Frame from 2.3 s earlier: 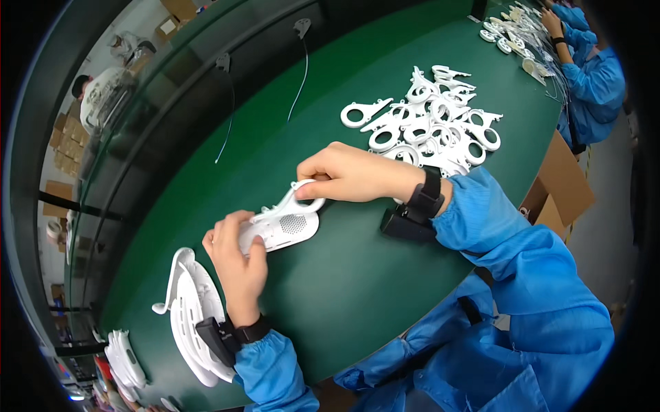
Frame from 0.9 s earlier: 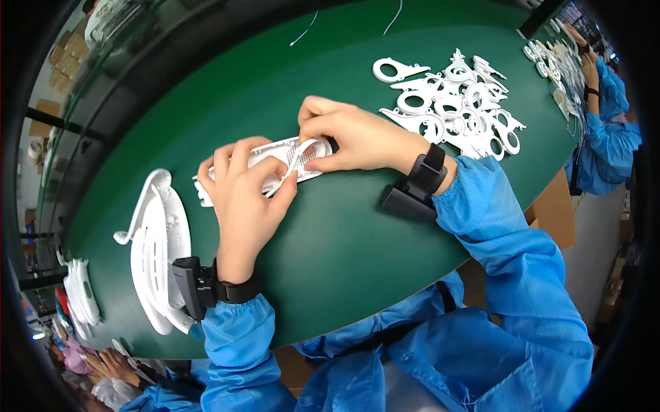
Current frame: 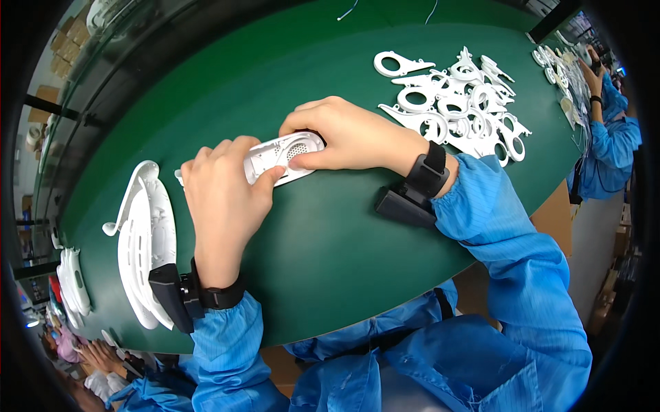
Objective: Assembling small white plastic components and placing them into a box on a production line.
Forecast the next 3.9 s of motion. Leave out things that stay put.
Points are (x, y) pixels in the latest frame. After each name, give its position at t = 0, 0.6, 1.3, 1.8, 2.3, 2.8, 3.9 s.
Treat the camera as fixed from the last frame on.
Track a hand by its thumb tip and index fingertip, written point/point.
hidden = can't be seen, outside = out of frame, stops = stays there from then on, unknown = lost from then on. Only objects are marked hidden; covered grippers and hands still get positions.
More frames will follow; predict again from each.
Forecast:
white curved plastic shell: (258, 162) (267, 162) outside outside stops
left hand: (274, 170)/(253, 149) (279, 171)/(261, 146) (271, 138)/(265, 137) (273, 135)/(269, 138) (263, 148)/(260, 148) (244, 153)/(242, 156) (312, 169)/(304, 141)
right hand: (298, 164)/(288, 139) (288, 157)/(300, 139) outside (440, 73)/(415, 48) (448, 118)/(444, 109) (428, 39)/(418, 41) (307, 94)/(305, 107)

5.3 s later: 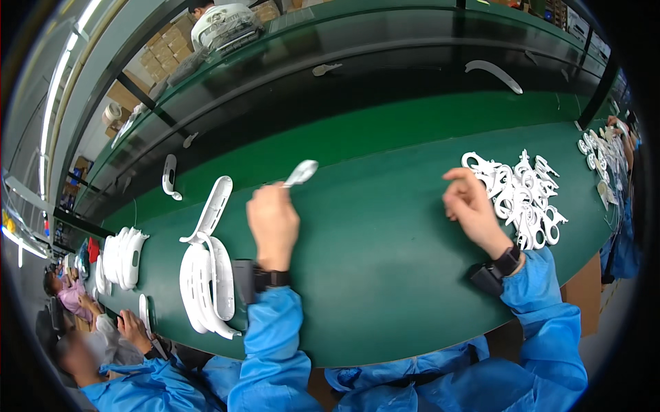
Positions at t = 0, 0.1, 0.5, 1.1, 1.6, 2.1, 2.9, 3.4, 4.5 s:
white plastic ring bracket: (298, 175) (350, 182) (383, 195) (377, 193) (375, 196) (386, 210) (382, 193) (395, 163) (402, 210)
white curved shell with oval hole: (169, 176) (169, 176) (169, 176) (169, 176) (169, 176) (169, 176) (234, 141) (292, 145) (427, 215)
left hand: (283, 192)/(284, 190) (327, 196)/(329, 190) (377, 221)/(385, 208) (371, 226)/(378, 224) (368, 229)/(375, 227) (361, 215)/(368, 216) (245, 156)/(227, 145) (267, 172)/(265, 156) (367, 226)/(370, 211)
right hand: (443, 196)/(441, 178) (413, 192)/(411, 171) (392, 197)/(391, 191) (390, 193)/(386, 191) (428, 155)/(425, 158) (398, 181)/(394, 176) (388, 198)/(388, 194) (400, 171)/(399, 169) (408, 214)/(409, 206)

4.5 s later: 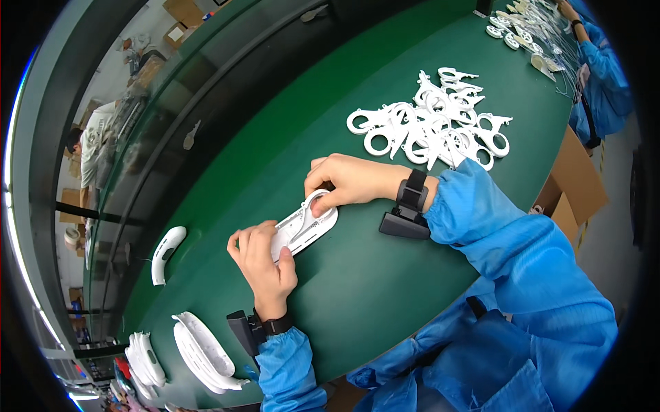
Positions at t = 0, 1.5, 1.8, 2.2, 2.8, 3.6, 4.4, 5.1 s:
white curved shell with oval hole: (297, 231) (288, 236) (284, 232) (283, 230) (285, 219) (322, 68) (357, 48) (357, 48)
white curved slotted shell: (165, 252) (165, 252) (165, 252) (165, 252) (165, 252) (252, 187) (277, 237) (274, 240)
white plastic ring bracket: hidden hidden hidden hidden hidden (373, 124) (346, 101) (305, 214)
left hand: (283, 247)/(277, 233) (307, 243)/(293, 239) (300, 234)/(283, 224) (300, 231)/(286, 222) (229, 229)/(217, 220) (253, 212)/(244, 228) (253, 256)/(249, 249) (263, 260)/(249, 239)
right hand: (316, 215)/(316, 204) (321, 229)/(298, 213) (323, 223)/(306, 213) (310, 222)/(315, 209) (310, 201)/(317, 192) (366, 98)/(346, 74) (348, 106)/(344, 98) (303, 221)/(296, 214)

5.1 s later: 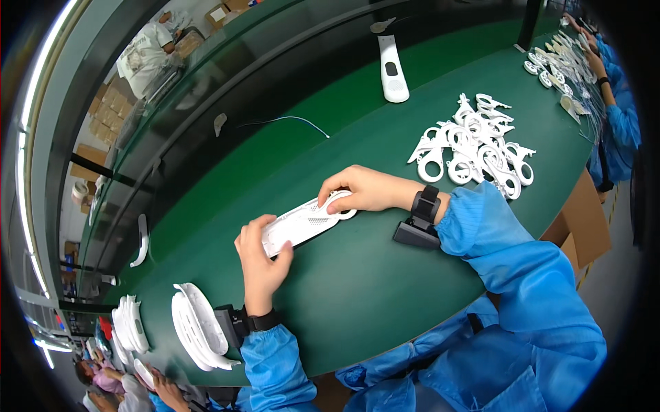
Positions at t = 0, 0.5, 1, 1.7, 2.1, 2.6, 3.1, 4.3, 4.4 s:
white curved shell with oval hole: (392, 70) (392, 70) (392, 70) (428, 49) (383, 53) (404, 43) (457, 28) stops
white curved slotted shell: (299, 225) (190, 294) (194, 298) (202, 305) stops
white plastic ring bracket: (332, 206) (320, 204) (371, 70) (442, 49) (413, 57) (418, 41) (431, 32) (339, 233) (340, 233)
white curved shell with oval hole: (141, 240) (141, 240) (141, 240) (141, 240) (141, 240) (141, 240) (141, 240) (256, 189) (264, 193)
left hand: (282, 243)/(273, 220) (202, 311)/(191, 310) (235, 287)/(210, 273) (325, 243)/(308, 218) (325, 250)/(312, 225) (320, 248)/(311, 232) (285, 224)/(264, 209) (229, 216)/(231, 208) (236, 219)/(237, 211)
right hand: (329, 212)/(324, 204) (318, 205)/(314, 201) (381, 76)/(361, 74) (427, 55)/(434, 60) (414, 68)/(404, 66) (420, 68)/(414, 51) (441, 53)/(424, 23) (345, 237)/(342, 230) (347, 231)/(342, 226)

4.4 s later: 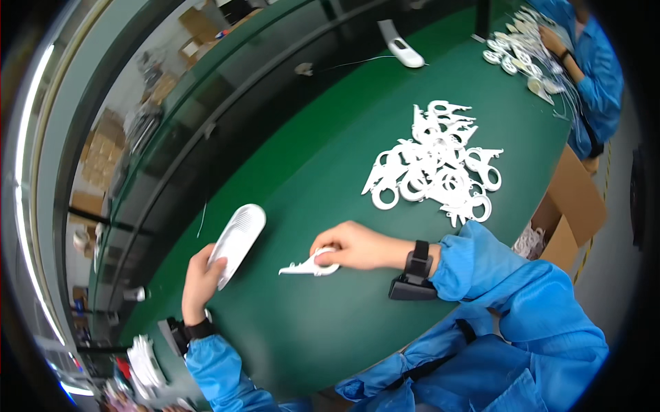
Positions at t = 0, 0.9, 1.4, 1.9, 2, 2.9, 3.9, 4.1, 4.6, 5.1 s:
white plastic ring bracket: (311, 266) (281, 249) (280, 251) (282, 247) (281, 247) (280, 244) (280, 253) (279, 254) stops
white curved shell with oval hole: (236, 242) (244, 274) (245, 267) (242, 274) (242, 274) (256, 262) (261, 265) stops
left hand: (223, 261)/(224, 253) (277, 260)/(271, 260) (281, 265)/(273, 268) (283, 261)/(264, 252) (280, 258)/(259, 248) (279, 260)/(262, 248) (270, 272)/(256, 257) (269, 273)/(256, 257) (271, 277)/(256, 263) (269, 276)/(252, 267)
right hand: (317, 264)/(314, 259) (285, 248)/(281, 242) (293, 253)/(280, 245) (299, 249)/(277, 234) (298, 251)/(275, 234) (281, 248)/(285, 235) (280, 257)/(286, 244) stops

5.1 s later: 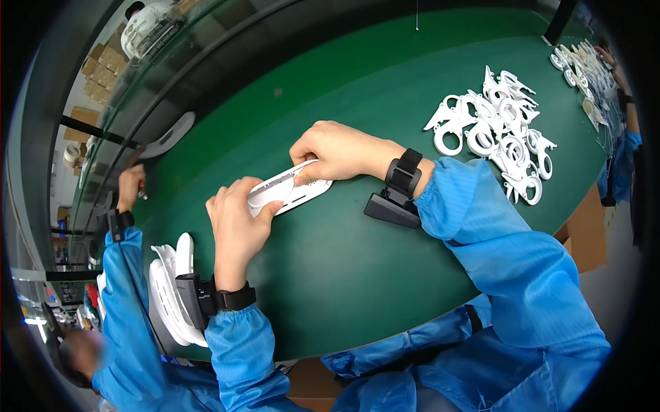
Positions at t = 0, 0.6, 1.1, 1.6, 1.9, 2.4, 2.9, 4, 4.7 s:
white plastic ring bracket: (294, 183) (309, 107) (321, 60) hidden hidden hidden hidden hidden hidden
white curved shell with oval hole: (276, 192) (275, 155) (308, 62) (330, 47) stops
white plastic ring bracket: hidden hidden hidden (451, 106) (452, 115) (454, 99) (337, 164) (330, 162) (333, 168)
left hand: (278, 204)/(260, 189) (196, 195)/(186, 185) (245, 181)/(238, 174) (241, 183)/(239, 181) (241, 189)/(239, 191) (238, 191)/(235, 193) (257, 182)/(257, 181) (295, 189)/(287, 171) (319, 198)/(315, 195)
right hand: (300, 184)/(311, 171) (304, 139)/(310, 133) (338, 59)/(339, 49) (449, 100)/(448, 89) (450, 131)/(448, 107) (444, 109)/(447, 99) (351, 160)/(344, 155) (333, 167)/(328, 156) (326, 160)/(326, 152)

